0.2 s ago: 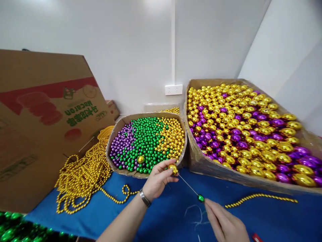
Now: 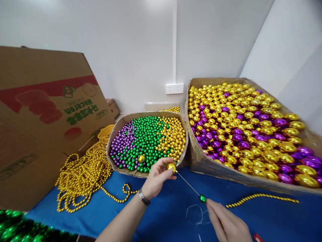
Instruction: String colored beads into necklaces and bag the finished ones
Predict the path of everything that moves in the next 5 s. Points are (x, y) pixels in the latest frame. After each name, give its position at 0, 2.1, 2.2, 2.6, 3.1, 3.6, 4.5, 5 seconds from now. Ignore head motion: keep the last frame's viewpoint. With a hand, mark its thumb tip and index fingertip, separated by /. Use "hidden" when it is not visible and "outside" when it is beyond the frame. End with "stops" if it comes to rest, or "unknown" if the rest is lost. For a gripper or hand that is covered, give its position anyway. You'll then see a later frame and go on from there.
long beading needle with thread: (190, 186) hidden (178, 187) (169, 186) (170, 190) (170, 196) (156, 222) (153, 225)
large gold bead: (172, 168) hidden (185, 196) (176, 193) (176, 196) (176, 203) hidden hidden
small green bead: (203, 198) hidden (191, 204) (183, 202) (184, 206) (184, 214) (195, 218) (195, 225)
small purple bead: hidden hidden hidden (152, 166) (156, 175) (158, 184) hidden hidden
left hand: (173, 170)/(174, 160) (119, 149)/(122, 149) (120, 148)/(123, 147) (150, 164)/(153, 161) (155, 172)/(158, 172) (156, 181)/(159, 180) (86, 201)/(84, 193) unknown

